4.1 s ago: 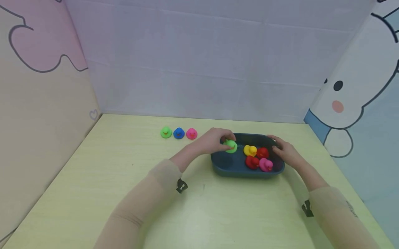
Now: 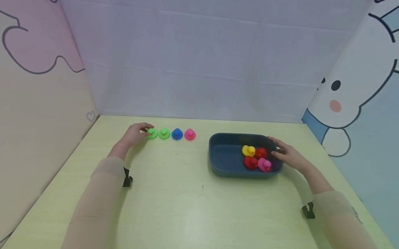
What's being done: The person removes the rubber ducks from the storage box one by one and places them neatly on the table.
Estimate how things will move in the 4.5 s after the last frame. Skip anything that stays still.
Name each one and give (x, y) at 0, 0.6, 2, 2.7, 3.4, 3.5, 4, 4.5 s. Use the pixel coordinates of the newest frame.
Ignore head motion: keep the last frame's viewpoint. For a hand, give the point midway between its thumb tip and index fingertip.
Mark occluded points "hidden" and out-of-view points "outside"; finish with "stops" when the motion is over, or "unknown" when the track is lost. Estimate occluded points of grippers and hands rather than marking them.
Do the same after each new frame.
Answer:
left hand: (150, 130) (149, 128) (168, 122) (193, 125) (224, 138) (228, 140) (243, 149) (253, 154)

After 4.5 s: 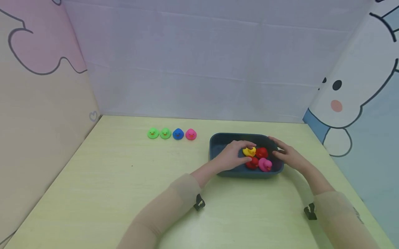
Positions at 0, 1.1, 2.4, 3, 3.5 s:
red rubber duck: (252, 163) (253, 162) (253, 160) (249, 157) (242, 149)
left hand: (253, 153) (255, 162) (254, 158) (250, 155) (244, 147)

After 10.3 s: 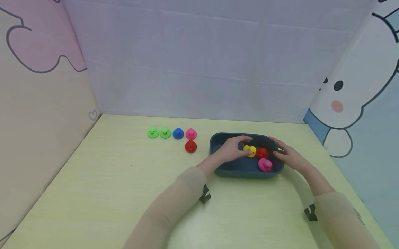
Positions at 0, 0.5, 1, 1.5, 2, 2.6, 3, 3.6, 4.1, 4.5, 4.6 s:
yellow rubber duck: (250, 151) (250, 150) (250, 152) (250, 156) (249, 159) (250, 159) (249, 156) (245, 152) (241, 148) (238, 145) (236, 144)
left hand: (251, 146) (252, 149) (252, 152) (252, 156) (251, 158) (252, 157) (250, 154) (247, 150) (243, 147) (239, 143) (238, 142)

